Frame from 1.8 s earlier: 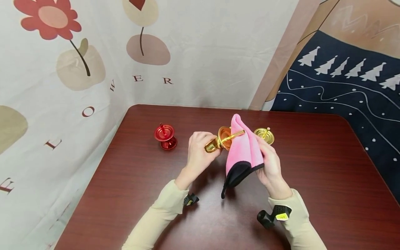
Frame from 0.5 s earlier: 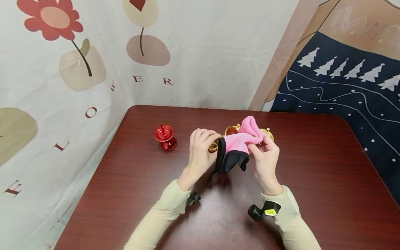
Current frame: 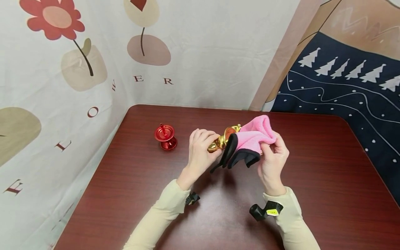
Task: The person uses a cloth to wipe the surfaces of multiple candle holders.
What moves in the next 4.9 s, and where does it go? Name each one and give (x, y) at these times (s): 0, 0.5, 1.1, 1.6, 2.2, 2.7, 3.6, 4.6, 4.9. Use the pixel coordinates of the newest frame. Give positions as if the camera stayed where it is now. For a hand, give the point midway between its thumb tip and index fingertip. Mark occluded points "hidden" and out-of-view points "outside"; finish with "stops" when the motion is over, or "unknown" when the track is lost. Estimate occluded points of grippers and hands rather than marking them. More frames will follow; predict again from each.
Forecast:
gold candle holder: (225, 139) (225, 135) (224, 136) (221, 133) (223, 133) (224, 135) (224, 137) (228, 146) (227, 145)
pink cloth with black edge: (248, 142) (235, 147) (242, 145) (234, 149) (232, 153) (241, 151) (236, 156) (246, 130) (247, 136)
left hand: (215, 142) (214, 136) (213, 139) (211, 136) (212, 134) (212, 137) (212, 137) (221, 151) (220, 149)
right hand: (257, 134) (240, 139) (248, 135) (240, 139) (231, 143) (241, 145) (235, 150) (248, 135) (248, 142)

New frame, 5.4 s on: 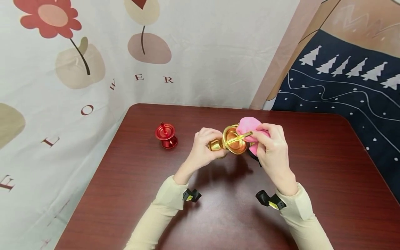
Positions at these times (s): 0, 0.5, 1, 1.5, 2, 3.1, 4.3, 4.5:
gold candle holder: (229, 142) (225, 135) (224, 135) (231, 141) (224, 136) (219, 128) (231, 128) (231, 128)
pink cloth with black edge: (250, 134) (242, 147) (245, 140) (246, 125) (246, 142) (237, 158) (232, 158) (231, 157)
left hand: (221, 146) (216, 137) (216, 139) (222, 146) (217, 139) (213, 134) (222, 142) (219, 140)
right hand: (250, 135) (241, 144) (243, 140) (244, 132) (242, 144) (243, 145) (238, 139) (237, 138)

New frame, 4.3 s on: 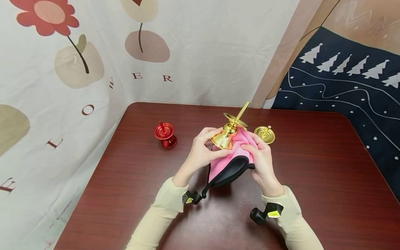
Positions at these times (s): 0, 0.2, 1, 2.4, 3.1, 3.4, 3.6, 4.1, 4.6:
gold candle holder: (231, 128) (230, 127) (228, 124) (227, 123) (230, 120) (226, 117) (227, 118) stops
pink cloth with black edge: (232, 158) (231, 157) (228, 154) (227, 154) (230, 155) (233, 149) stops
left hand: (222, 142) (219, 139) (213, 136) (212, 134) (215, 131) (213, 129) (214, 130) (216, 133) (215, 134)

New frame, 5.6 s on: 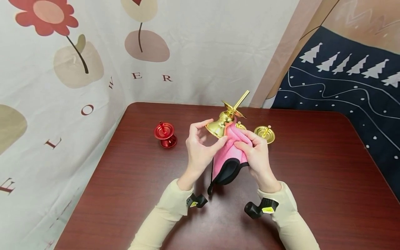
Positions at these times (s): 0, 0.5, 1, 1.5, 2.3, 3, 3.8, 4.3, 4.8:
gold candle holder: (226, 117) (224, 116) (234, 123) (227, 118) (224, 121) (219, 127) (211, 125) (207, 124) (207, 127)
pink cloth with black edge: (229, 156) (229, 154) (229, 154) (231, 155) (231, 154) (231, 154) (232, 161) stops
left hand: (213, 130) (211, 130) (215, 134) (212, 131) (213, 131) (211, 135) (205, 132) (202, 129) (200, 132)
right hand: (230, 135) (230, 136) (229, 133) (231, 136) (231, 139) (226, 142) (228, 149) (232, 150) (233, 150)

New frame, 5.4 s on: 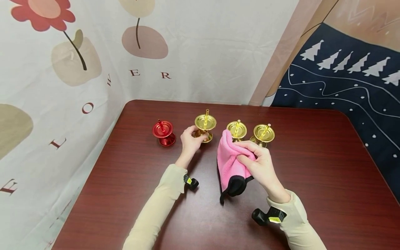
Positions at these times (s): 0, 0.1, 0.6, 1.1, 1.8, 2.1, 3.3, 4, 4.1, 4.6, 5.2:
red candle holder: (164, 133) (164, 133) (164, 133) (164, 133) (164, 133) (164, 133) (164, 132) (176, 127) (182, 127) (199, 129) (213, 131)
pink cloth with black edge: (233, 162) (233, 162) (233, 163) (234, 162) (233, 162) (234, 162) (234, 161) (234, 155) (234, 154) (230, 148) (230, 143)
left hand: (199, 132) (200, 132) (200, 133) (200, 135) (199, 137) (197, 137) (158, 135) (173, 129) (179, 128) (193, 133) (206, 135)
right hand: (231, 150) (231, 150) (231, 151) (231, 150) (230, 150) (232, 150) (233, 148) (238, 139) (239, 138) (237, 133) (236, 127)

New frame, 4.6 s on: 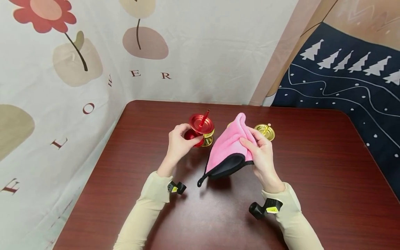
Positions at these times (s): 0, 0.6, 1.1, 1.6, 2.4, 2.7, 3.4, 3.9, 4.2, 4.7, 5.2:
red candle holder: (199, 129) (213, 131) (217, 130) (224, 134) (223, 133) (223, 134) (217, 128) (217, 128) (217, 128) (219, 128) (219, 130)
pink cloth with black edge: (229, 148) (230, 143) (233, 139) (234, 141) (234, 142) (236, 141) (231, 146) (231, 144) (232, 145) (239, 144) (237, 151)
left hand: (193, 133) (205, 134) (208, 133) (212, 136) (212, 135) (212, 137) (207, 132) stops
right hand: (237, 132) (235, 127) (235, 131) (233, 135) (236, 134) (239, 133) (231, 143) (230, 139) (228, 139) (238, 134) (233, 141)

